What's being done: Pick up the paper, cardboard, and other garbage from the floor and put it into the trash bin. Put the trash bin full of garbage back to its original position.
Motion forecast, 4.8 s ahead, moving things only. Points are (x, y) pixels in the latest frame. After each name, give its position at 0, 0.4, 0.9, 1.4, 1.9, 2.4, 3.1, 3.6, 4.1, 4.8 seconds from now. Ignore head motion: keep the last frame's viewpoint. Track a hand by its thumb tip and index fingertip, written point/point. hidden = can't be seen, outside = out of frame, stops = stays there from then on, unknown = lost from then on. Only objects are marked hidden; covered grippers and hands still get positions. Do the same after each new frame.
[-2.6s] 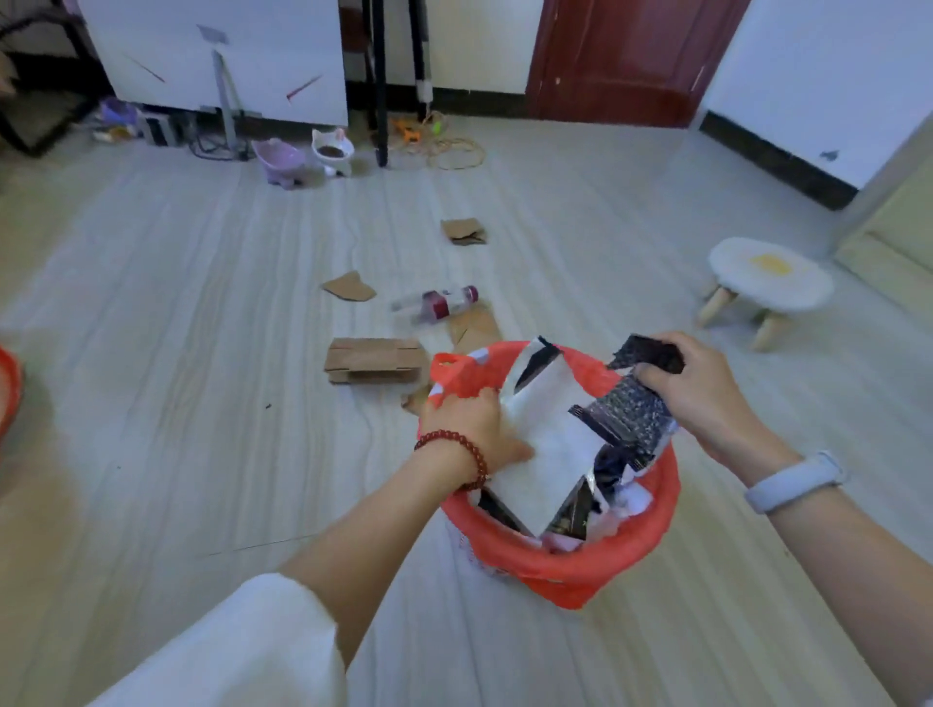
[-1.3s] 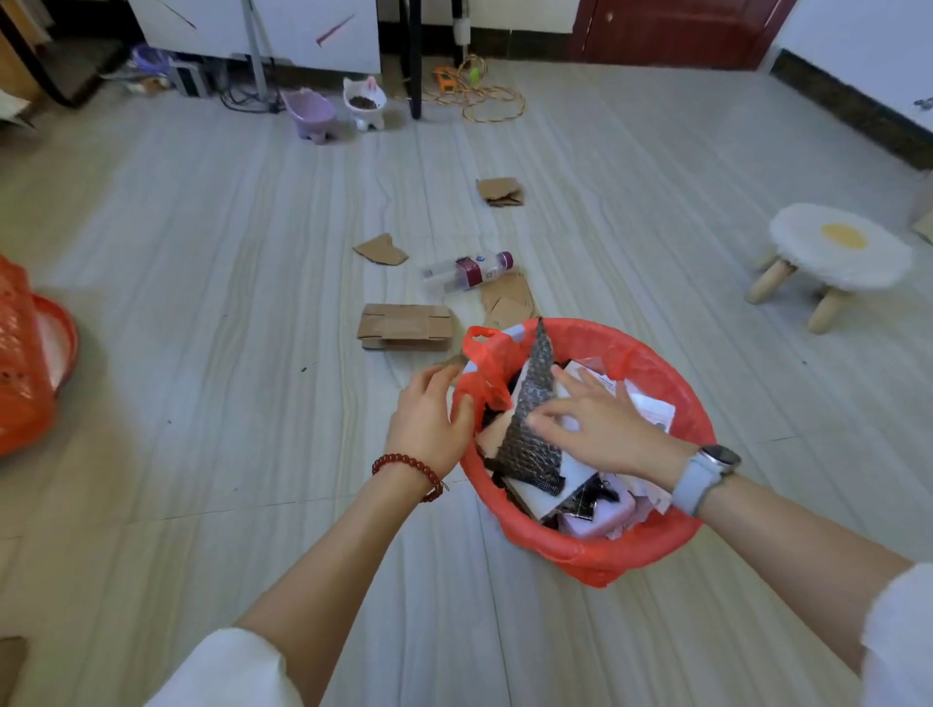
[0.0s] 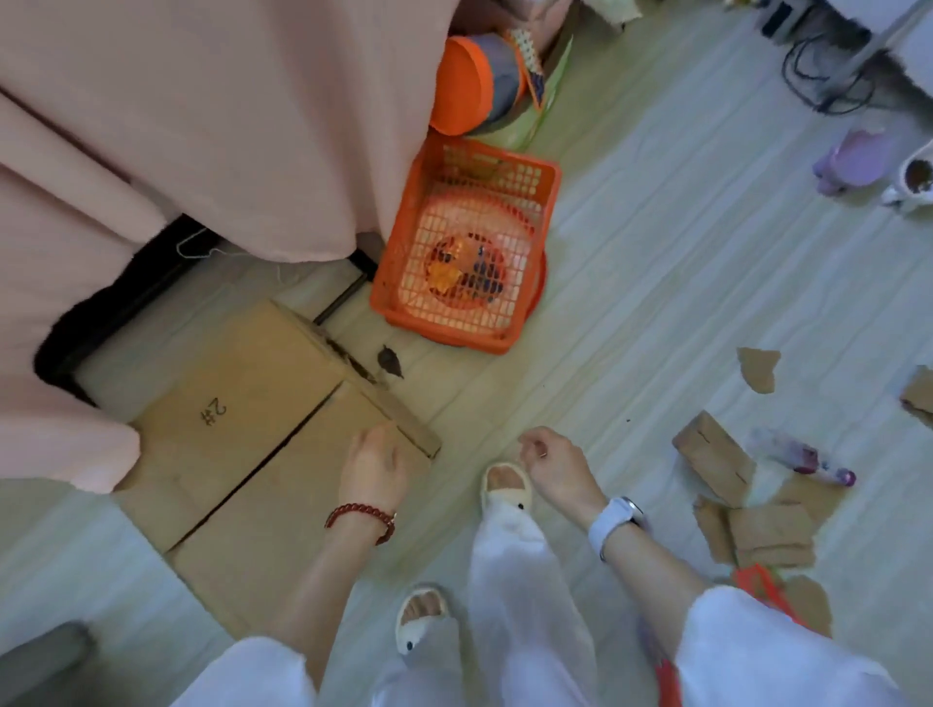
pink mesh trash bin with red liner: (729, 620) (729, 620) (729, 620) (729, 620) (729, 620) (729, 620) (707, 668) outside outside outside
small black bubble wrap scrap: (389, 360) (389, 360) (379, 355) (425, 388) (660, 470) outside (842, 342) stops
left hand: (391, 453)/(387, 432) (349, 370)/(325, 355) (337, 354)/(306, 335) (352, 361)/(322, 338) (602, 464)/(600, 445) outside/(819, 684) (780, 632)/(806, 609) (879, 684)/(892, 665) outside outside
right hand: (529, 451)/(515, 448) (435, 382)/(425, 370) (394, 371)/(377, 359) (441, 384)/(435, 384) (683, 482)/(669, 470) outside outside outside outside outside

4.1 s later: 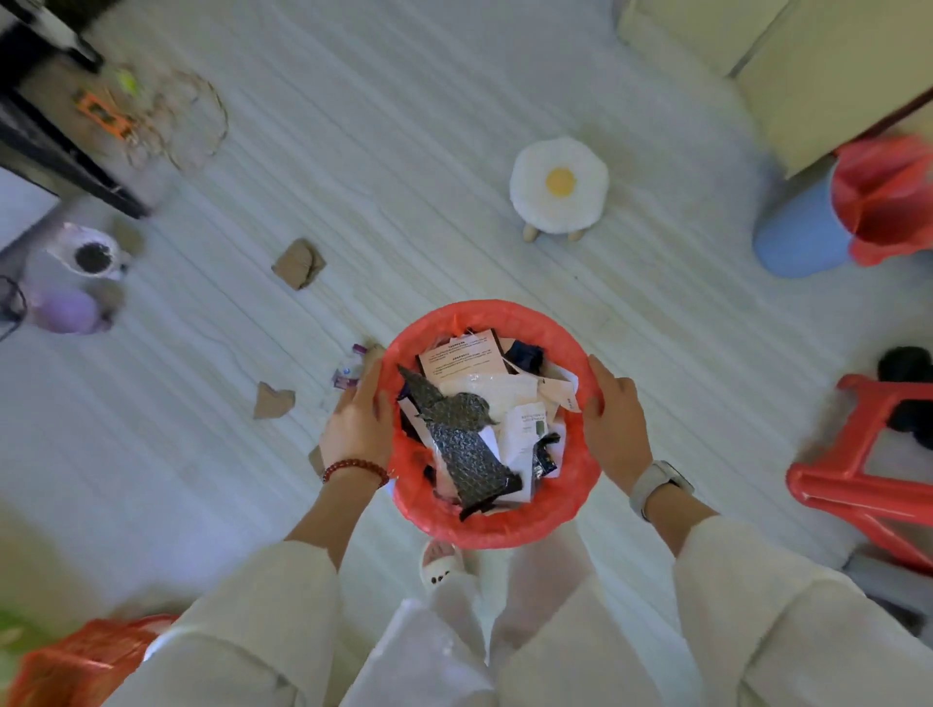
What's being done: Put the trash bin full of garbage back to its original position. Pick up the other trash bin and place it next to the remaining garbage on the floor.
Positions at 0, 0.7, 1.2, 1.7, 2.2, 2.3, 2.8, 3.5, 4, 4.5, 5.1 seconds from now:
pink mesh trash bin with red liner: (488, 423) (468, 0) outside outside outside outside outside outside outside hidden hidden
left hand: (379, 389)/(375, 354) outside outside outside outside outside outside outside outside outside outside
right hand: (590, 387)/(592, 352) outside outside outside outside outside outside outside outside outside outside

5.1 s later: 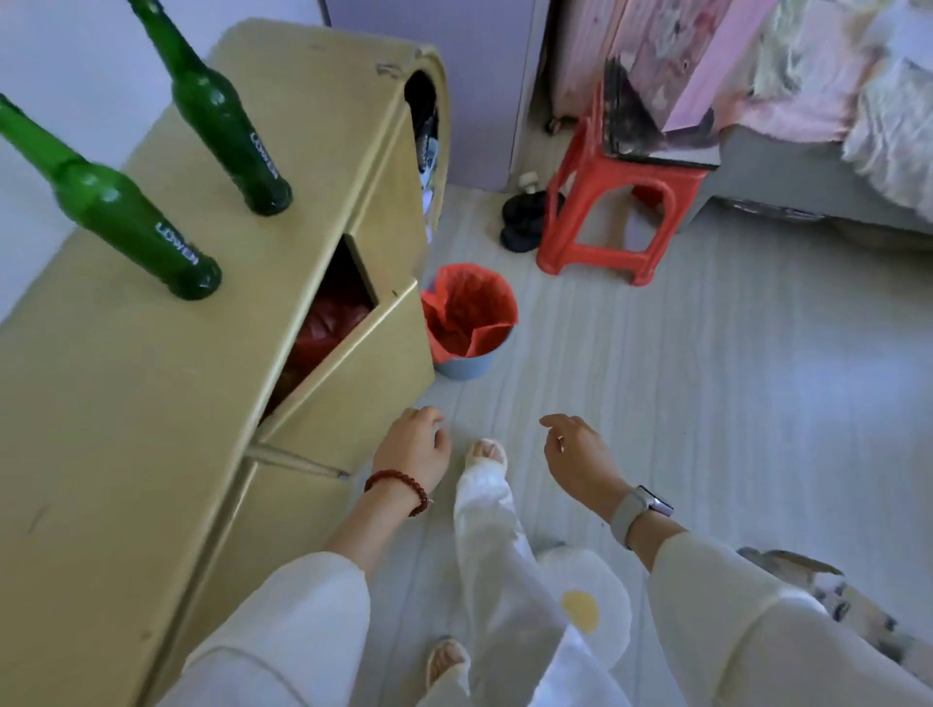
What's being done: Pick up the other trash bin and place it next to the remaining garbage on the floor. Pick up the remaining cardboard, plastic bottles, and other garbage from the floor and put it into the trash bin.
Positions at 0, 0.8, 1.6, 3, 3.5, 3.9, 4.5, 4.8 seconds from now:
blue trash bin with red liner: (468, 321) (457, 322) (556, 332) outside outside outside outside outside
left hand: (439, 423)/(441, 413) (457, 300)/(457, 270) (540, 267)/(567, 251) outside outside outside outside outside
right hand: (554, 428)/(540, 414) (518, 314)/(519, 294) (625, 346)/(642, 310) outside outside outside outside (903, 633)/(889, 640)

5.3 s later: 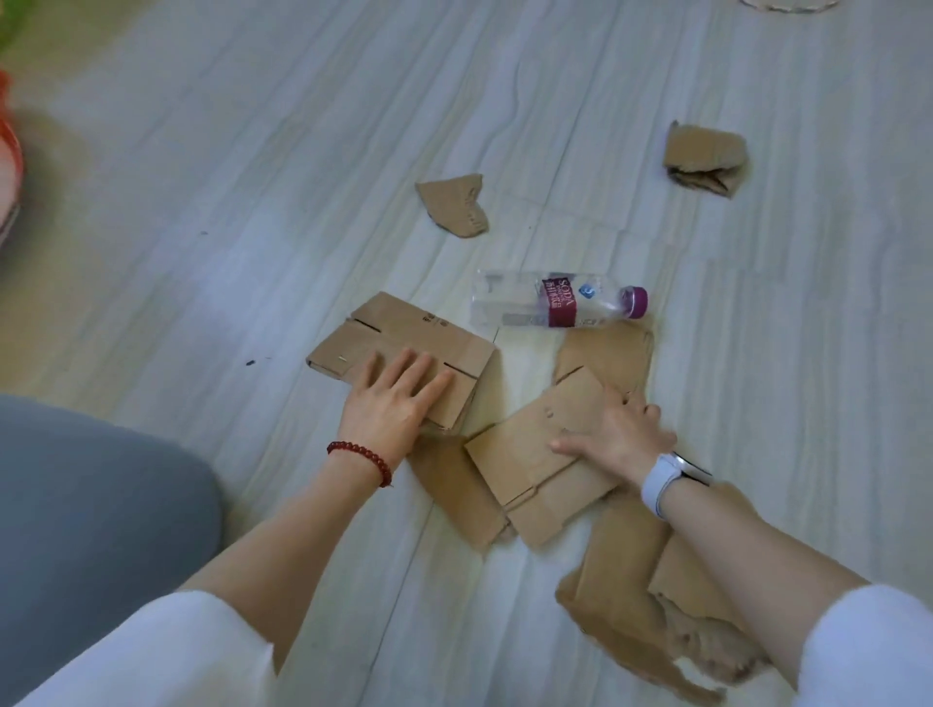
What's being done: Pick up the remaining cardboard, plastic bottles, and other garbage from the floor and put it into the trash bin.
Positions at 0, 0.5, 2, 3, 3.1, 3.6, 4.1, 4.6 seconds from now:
flattened cardboard box with slits: (401, 354) (322, 109) outside stops
flattened cardboard box: (547, 455) (491, 254) hidden hidden hidden hidden outside hidden
narrow torn cardboard strip: (458, 488) (458, 488) (458, 488) (472, 495) (472, 485) outside outside hidden
triangular torn cardboard piece: (707, 576) (707, 576) (707, 576) (743, 607) (782, 601) (65, 317) hidden hidden
left hand: (407, 438)/(433, 382) (164, 89)/(180, 38) outside (470, 512)/(465, 460) (469, 472)/(465, 456) outside outside outside
right hand: (551, 442)/(603, 381) (557, 161)/(567, 189) outside/(33, 381) (691, 536)/(714, 478) (691, 510)/(702, 507) (271, 46)/(296, 56) unknown

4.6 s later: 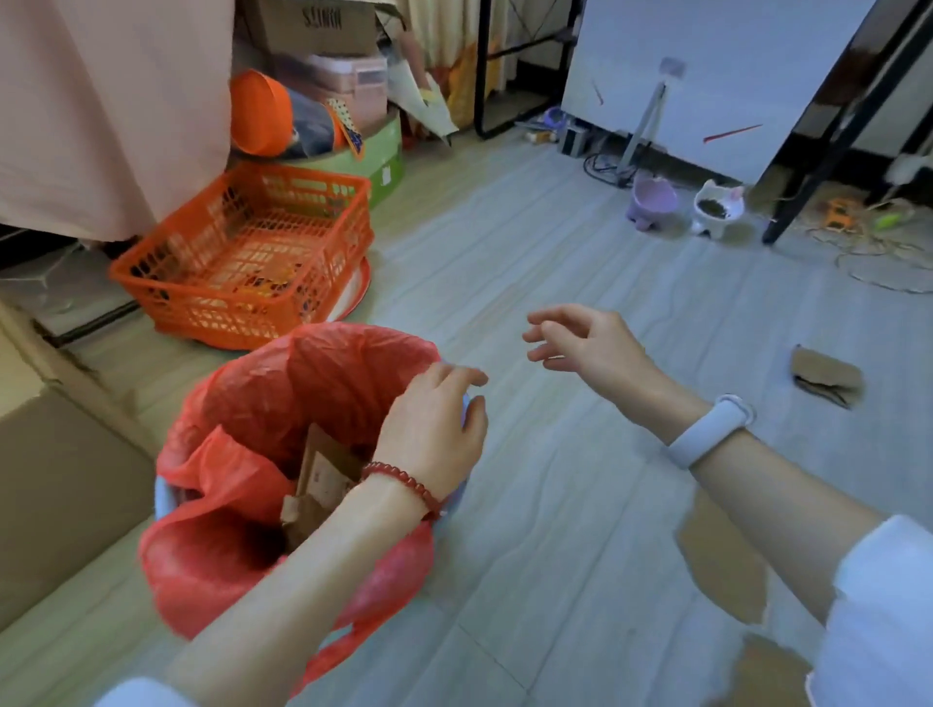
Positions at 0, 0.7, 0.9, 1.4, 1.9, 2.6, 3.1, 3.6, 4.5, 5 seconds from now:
oval torn cardboard piece: (723, 557) (723, 557) (721, 538) (711, 542) (664, 539) (258, 290) (278, 510) (253, 526) (265, 519) (291, 496)
creased torn cardboard piece: (761, 675) outside outside outside outside (525, 309) (350, 412) (346, 482) (367, 436) (365, 443)
left hand: (476, 391)/(485, 371) (715, 600)/(703, 560) (731, 570)/(677, 512) (718, 571)/(661, 521) (665, 537)/(646, 516) (180, 239)/(173, 215) (243, 413)/(237, 388) (227, 482)/(198, 438) (301, 394)/(323, 384) (287, 455)/(309, 431)
right hand: (543, 324)/(523, 319) outside/(779, 631) (779, 693)/(793, 656) (759, 701)/(770, 669) (778, 650)/(796, 651) (619, 253)/(609, 266) (415, 323)/(426, 350) (337, 431)/(346, 427) (413, 375)/(400, 393) (412, 363)/(405, 339)

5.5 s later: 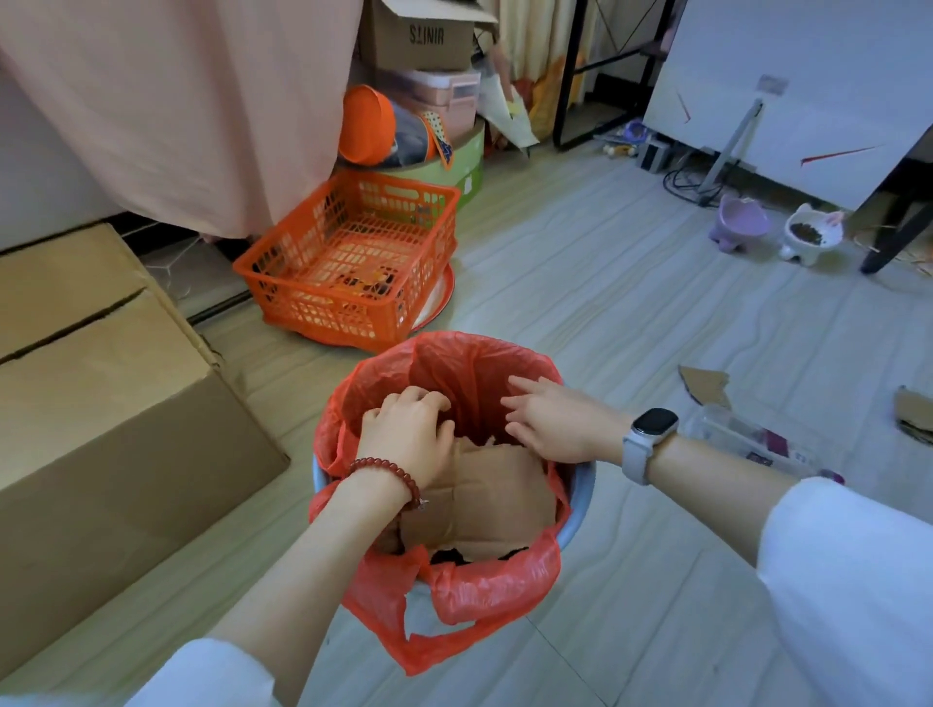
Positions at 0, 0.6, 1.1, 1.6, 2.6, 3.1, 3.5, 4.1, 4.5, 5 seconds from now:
small heart-shaped cardboard scrap: (706, 385) (706, 385) (708, 377) (701, 377) (424, 435) hidden hidden hidden hidden (415, 533)
folded cardboard wad: (915, 414) (915, 414) (928, 417) (856, 421) (500, 327) (500, 478) stops
clear plastic bottle with purple cap: (761, 443) (761, 443) (761, 443) (761, 443) (761, 443) (761, 443) (761, 443) (693, 401) (619, 247) (519, 369)
left hand: (448, 413)/(449, 396) (745, 408)/(737, 391) (741, 392)/(723, 377) (715, 388)/(707, 377) (419, 403)/(421, 392) (496, 356)/(493, 346) (685, 420)/(671, 395) (647, 471)/(633, 453) (569, 316)/(549, 321) (331, 437)/(317, 407)
right hand: (507, 414)/(517, 423) (847, 444)/(822, 440) (899, 412)/(932, 403) (874, 433)/(875, 403) (519, 308)/(511, 259) (540, 316)/(518, 319) (746, 428)/(755, 415) (733, 434)/(735, 393) (663, 284)/(663, 258) (554, 315)/(538, 308)

